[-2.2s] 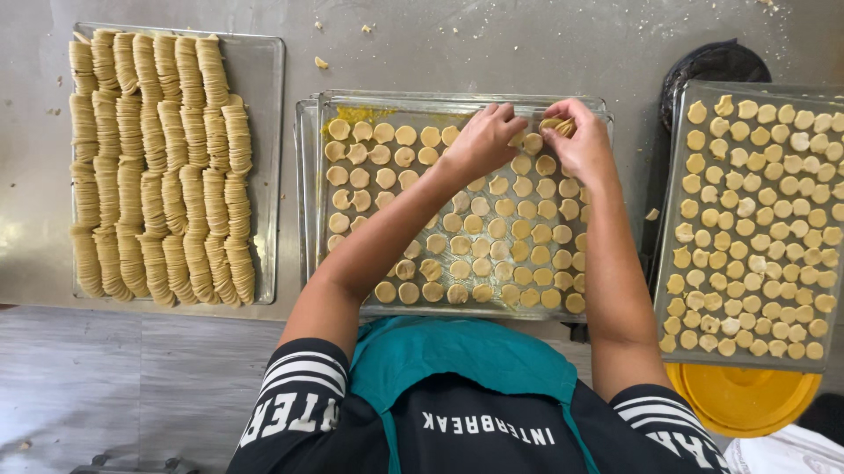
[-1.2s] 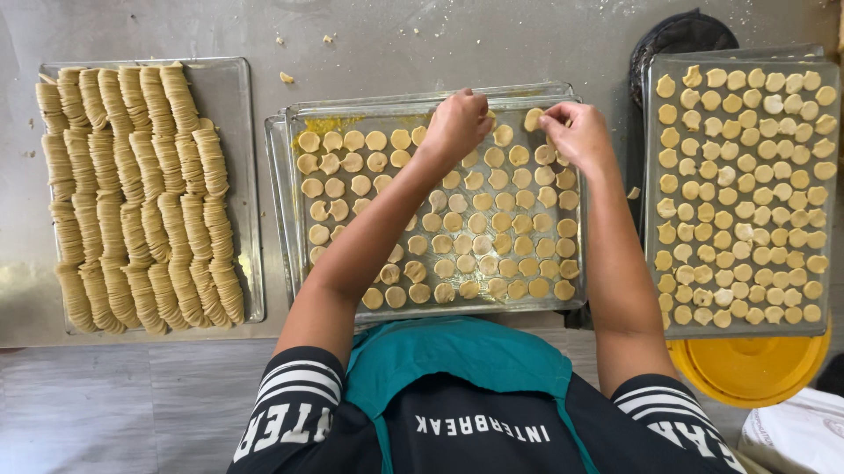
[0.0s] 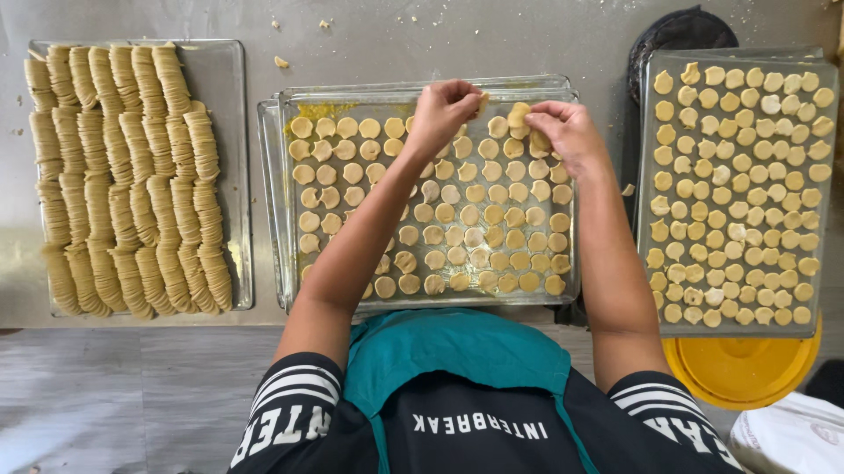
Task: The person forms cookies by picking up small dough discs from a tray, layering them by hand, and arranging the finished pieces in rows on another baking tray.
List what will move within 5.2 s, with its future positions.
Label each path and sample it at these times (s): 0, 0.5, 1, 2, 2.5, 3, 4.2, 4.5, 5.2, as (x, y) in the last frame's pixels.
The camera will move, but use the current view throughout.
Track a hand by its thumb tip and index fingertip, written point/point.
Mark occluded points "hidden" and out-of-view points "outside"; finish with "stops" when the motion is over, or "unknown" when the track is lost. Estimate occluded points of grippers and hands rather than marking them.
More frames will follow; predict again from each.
small stack of dough discs: (524, 117) (546, 125) (519, 119) (529, 100) (582, 111) (521, 99) (445, 106) (447, 104) (457, 103)
left hand: (479, 93)/(483, 96) (480, 127)/(478, 119) (467, 106)/(461, 101) (472, 122)/(475, 114) (467, 117)/(470, 111) (469, 130)/(466, 129) (423, 122)/(422, 98) (428, 118)/(434, 101) (455, 132)/(457, 125)
right hand: (527, 115)/(523, 114) (544, 135)/(547, 128) (514, 116)/(508, 106) (519, 99)/(518, 90) (570, 117)/(573, 103) (519, 104)/(517, 84) (446, 101)/(441, 95) (449, 103)/(443, 95) (465, 104)/(463, 87)

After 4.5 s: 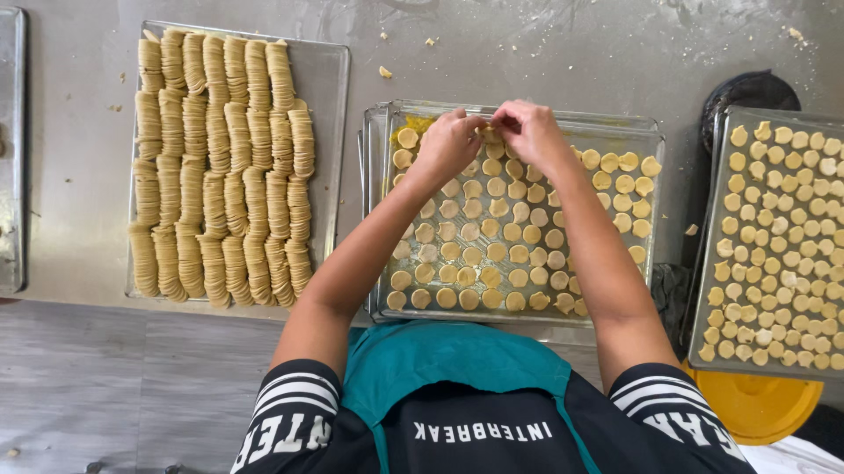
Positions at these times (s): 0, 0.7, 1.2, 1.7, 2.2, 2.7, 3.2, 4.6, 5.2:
small stack of dough discs: (498, 128) (509, 128) (526, 119) (532, 135) (535, 135) (488, 123) (511, 112) (514, 129) (569, 131)
left hand: (478, 139)/(486, 123) (503, 156)/(505, 149) (500, 138)/(498, 128) (498, 141)/(499, 130) (468, 109)/(471, 105) (469, 131)/(466, 118) (480, 130)/(484, 117) (443, 109)/(444, 100) (396, 160)/(400, 145)
right hand: (501, 126)/(496, 119) (517, 129)/(518, 114) (532, 116)/(530, 99) (526, 146)/(525, 135) (538, 140)/(527, 127) (487, 125)/(492, 115) (518, 111)/(520, 103) (499, 134)/(501, 127) (569, 129)/(564, 121)

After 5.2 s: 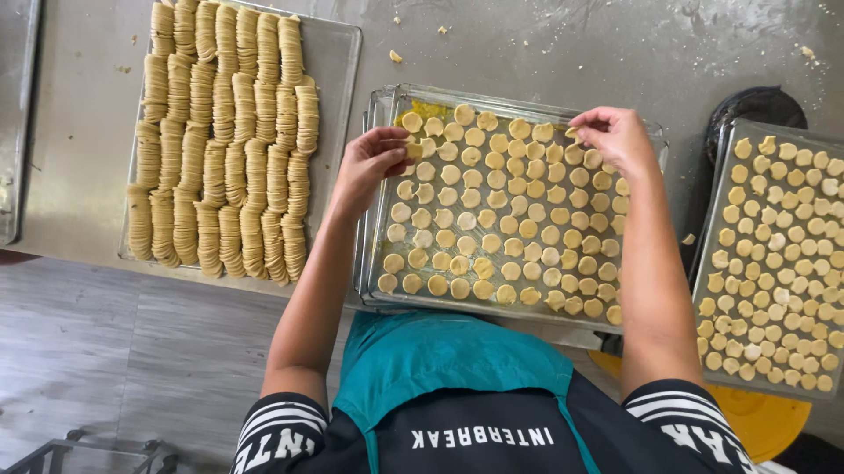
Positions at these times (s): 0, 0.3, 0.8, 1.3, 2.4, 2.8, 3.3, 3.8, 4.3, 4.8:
stack of dough discs: (306, 99) (306, 99) (306, 99) (306, 99) (336, 107) (518, 158) (566, 131) (597, 125) (640, 128) (626, 140)
misshapen dough piece: (413, 151) (411, 158) (365, 192) (318, 67) (325, 62) stops
left hand: (401, 150)/(406, 136) (401, 160)/(402, 143) (354, 196)/(349, 184) (246, 243)/(245, 230) (270, 185)/(278, 176) (451, 194)/(461, 188) (543, 142)/(551, 135) (571, 143)/(580, 122) (598, 138)/(607, 132) (597, 137)/(595, 127)
right hand: (576, 132)/(572, 123) (570, 134)/(571, 122) (371, 194)/(370, 174) (319, 59)/(313, 46) (354, 104)/(325, 104) (514, 157)/(513, 151) (558, 131)/(561, 122) (592, 127)/(596, 117) (656, 106)/(634, 115) (620, 143)/(620, 128)

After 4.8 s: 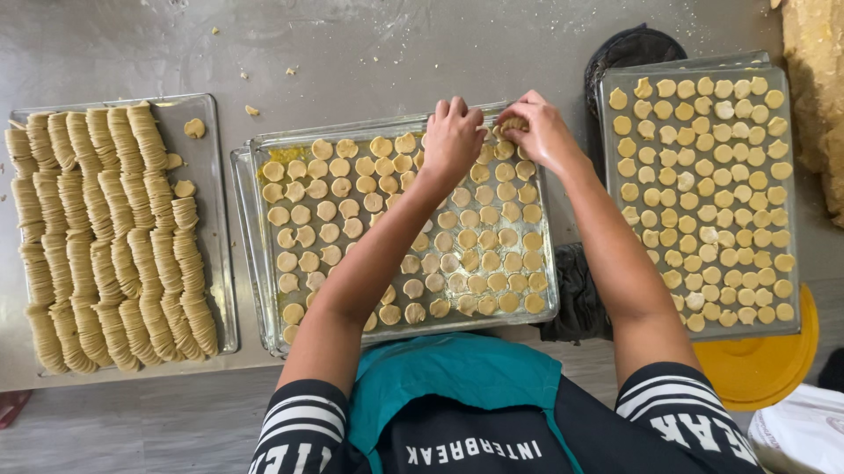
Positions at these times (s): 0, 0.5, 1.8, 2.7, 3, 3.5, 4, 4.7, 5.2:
metal baking tray with rows of dough discs: (409, 230) (409, 230) (389, 244) (411, 254) (407, 266) (406, 321) (627, 288) (707, 249) (696, 285)
stack of dough discs: (512, 126) (524, 119) (550, 304) (558, 336) (548, 372) (566, 434) (818, 432) (720, 345) (652, 286)
left hand: (483, 132)/(478, 122) (489, 135)/(492, 127) (246, 361)/(241, 351) (282, 356)/(282, 344) (274, 357)/(276, 344) (260, 423)/(263, 389) (498, 410)/(493, 373) (595, 353)/(573, 314) (532, 418)/(537, 387)
right hand: (505, 132)/(500, 118) (516, 128)/(516, 115) (546, 281)/(546, 282) (554, 312)/(569, 310) (546, 349)/(557, 343) (548, 422)/(551, 405) (809, 396)/(811, 381) outside (660, 275)/(638, 254)

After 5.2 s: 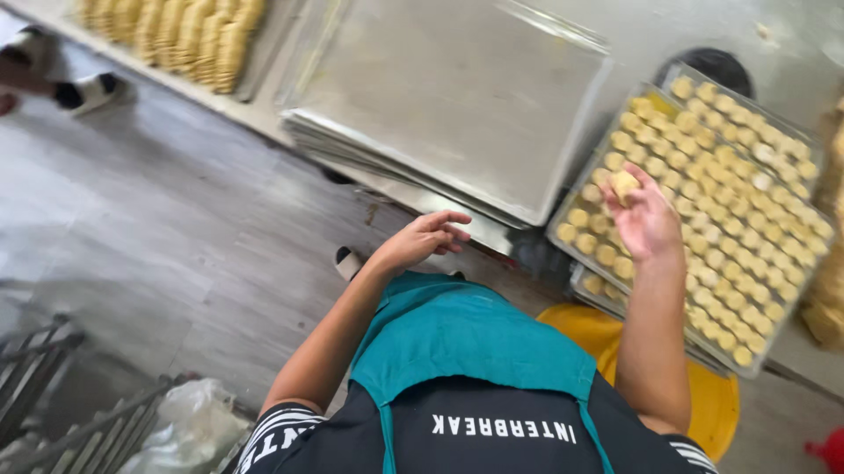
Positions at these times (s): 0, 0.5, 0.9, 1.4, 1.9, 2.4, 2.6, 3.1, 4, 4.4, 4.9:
stack of dough discs: (624, 186) (358, 103) (353, 100) (368, 125) (389, 129) (422, 146) (432, 155) hidden hidden hidden hidden
left hand: (448, 238)/(470, 220) (311, 183)/(324, 164) (317, 104)/(321, 89) (340, 124)/(341, 108) (358, 134)/(367, 117) (391, 142)/(397, 127) (401, 147)/(407, 134) (368, 125)/(374, 112) (157, 26)/(165, 15) (174, 11)/(185, 4) outside
right hand: (634, 190)/(628, 168) (358, 106)/(357, 93) (353, 106)/(350, 93) (371, 125)/(367, 113) (392, 131)/(396, 125) (425, 148)/(426, 137) (431, 157)/(436, 141) (407, 133)/(407, 115) outside outside outside

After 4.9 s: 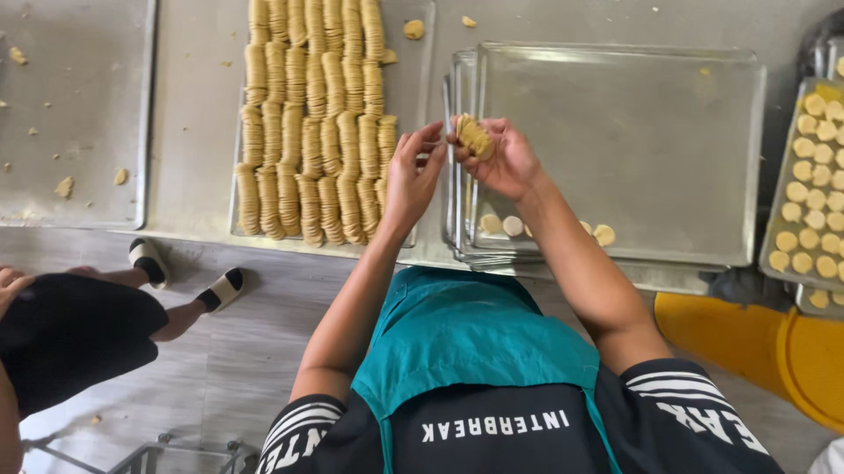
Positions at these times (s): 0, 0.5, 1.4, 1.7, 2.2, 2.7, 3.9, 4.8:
stack of dough discs: (475, 137) (606, 183) (699, 228) (712, 224) (741, 210) (763, 211) (560, 206) (580, 213)
left hand: (442, 147)/(441, 125) (588, 189)/(583, 166) (666, 239)/(673, 224) (672, 233)/(683, 221) (690, 228)/(698, 221) (716, 224)/(725, 213) (516, 216)/(511, 204) (546, 223)/(548, 212)
right hand: (486, 126)/(456, 123) (606, 180)/(600, 167) (686, 229)/(689, 222) (702, 225)/(706, 217) (728, 213)/(723, 201) (751, 216)/(753, 204) (557, 207)/(544, 198) (577, 215)/(571, 206)

